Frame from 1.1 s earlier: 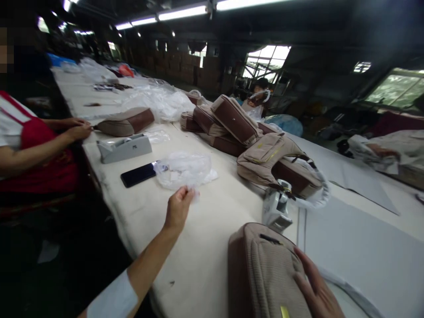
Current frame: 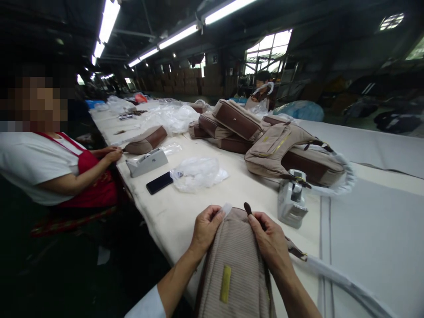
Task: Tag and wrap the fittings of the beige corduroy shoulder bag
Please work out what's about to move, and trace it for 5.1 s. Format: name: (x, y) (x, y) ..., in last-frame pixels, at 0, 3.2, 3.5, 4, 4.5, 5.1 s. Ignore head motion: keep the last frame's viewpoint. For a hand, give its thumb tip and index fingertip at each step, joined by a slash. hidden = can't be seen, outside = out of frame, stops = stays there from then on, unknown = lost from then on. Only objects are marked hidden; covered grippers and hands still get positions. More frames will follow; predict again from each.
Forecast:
beige corduroy shoulder bag: (235, 274) (226, 243) (226, 245) (231, 248) (231, 252) (230, 252)
small white tissue paper piece: (227, 210) (221, 212) (224, 215) (235, 219) (237, 208) (241, 210)
left hand: (224, 212)/(225, 214) (219, 211)/(221, 211) (221, 213)/(224, 214) (237, 220)/(239, 218) (247, 215)/(245, 211) (247, 210)/(245, 212)
right hand: (251, 215)/(249, 220) (242, 225)/(237, 220) (242, 222)/(236, 220) (248, 220)/(243, 210) (245, 217)/(244, 223) (248, 219)/(247, 230)

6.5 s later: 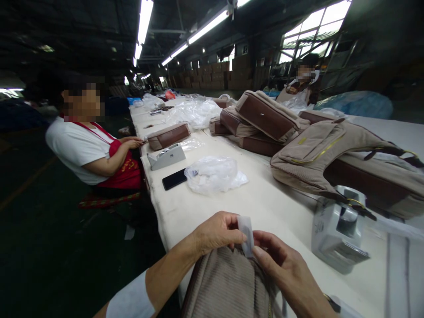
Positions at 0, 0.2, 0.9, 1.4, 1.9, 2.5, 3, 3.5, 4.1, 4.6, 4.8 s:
beige corduroy shoulder bag: (225, 287) (217, 284) (212, 287) (214, 290) (215, 290) (219, 290) (218, 285) (237, 287) (242, 273) (238, 278) (233, 288)
small white tissue paper piece: (246, 235) (236, 231) (225, 231) (225, 234) (222, 235) (226, 243) (223, 241) (224, 254) stops
piece of clear tape: hidden hidden hidden hidden hidden hidden hidden hidden (367, 240) (354, 265) (331, 266)
left hand: (247, 241)/(249, 238) (241, 237)/(240, 234) (232, 236)/(230, 234) (227, 236)/(231, 238) (224, 239)/(227, 237) (220, 242)/(230, 244) (222, 243)/(233, 236) (230, 254)/(227, 260) (227, 251)/(222, 252) (228, 251)/(224, 251) (228, 255)/(228, 256)
right hand: (253, 247)/(250, 245) (240, 243)/(237, 251) (232, 240)/(231, 249) (231, 239)/(232, 248) (232, 242)/(229, 247) (236, 235)/(235, 251) (234, 247)/(230, 254) (272, 256)/(263, 237) (367, 241)/(371, 247) (349, 258)/(368, 276) (339, 262)/(355, 279)

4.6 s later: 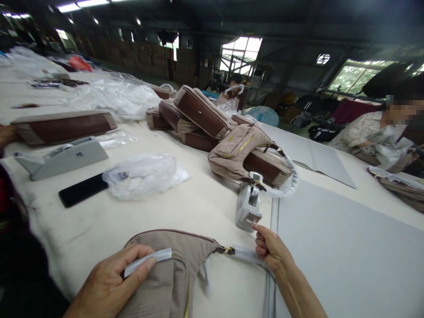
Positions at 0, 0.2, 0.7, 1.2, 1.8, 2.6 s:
beige corduroy shoulder bag: (166, 281) (157, 296) outside outside outside outside
small white tissue paper piece: (151, 259) (149, 262) (159, 265) (157, 266) (155, 267) (148, 270)
piece of clear tape: (253, 224) (242, 231) (162, 254) (162, 262) (162, 264) (162, 268)
left hand: (154, 258)/(152, 259) (153, 263)/(155, 263) (148, 281)/(157, 273) (149, 283)/(157, 275) (146, 276)/(152, 276) (154, 267)/(144, 272)
right hand: (250, 221)/(259, 229) (246, 226)/(254, 234) (158, 254)/(173, 267) (164, 273)/(164, 283) unknown

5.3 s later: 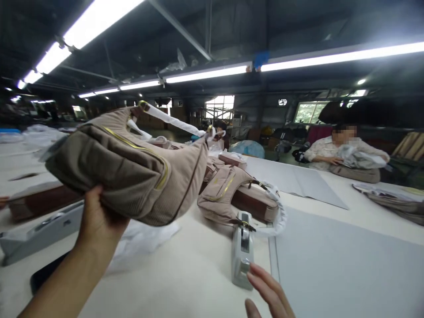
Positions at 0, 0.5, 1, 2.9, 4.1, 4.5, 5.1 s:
beige corduroy shoulder bag: (136, 168) (157, 180) (170, 187) stops
beige corduroy shoulder bag: (221, 193) (221, 193) (222, 193) hidden hidden hidden outside

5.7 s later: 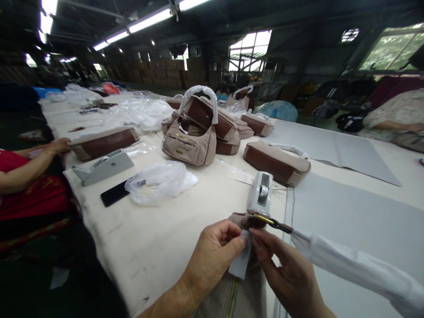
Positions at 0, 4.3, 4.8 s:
beige corduroy shoulder bag: (238, 287) hidden (242, 279)
piece of clear tape: hidden (268, 207) (264, 220)
right hand: (258, 247)/(252, 232) (270, 205)/(271, 209) (265, 219)/(273, 227)

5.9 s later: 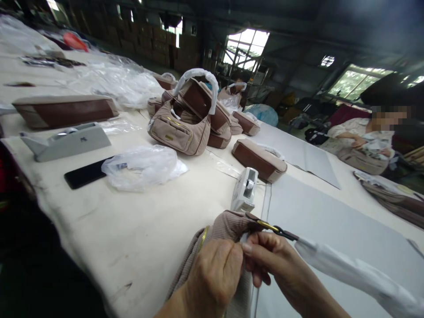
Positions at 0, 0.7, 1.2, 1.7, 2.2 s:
beige corduroy shoulder bag: (215, 265) (219, 264) (224, 277) (223, 282) (220, 283)
small white tissue paper piece: (243, 240) (239, 246) (236, 251) (235, 243) hidden
left hand: (240, 256)/(247, 257) (238, 253)/(245, 248) (237, 253)/(238, 255) (235, 244)/(229, 254) (229, 243)/(227, 261)
right hand: (241, 243)/(250, 257) (241, 240)/(247, 256) (245, 256)/(250, 253) (235, 250)/(239, 250) (237, 255)/(224, 243)

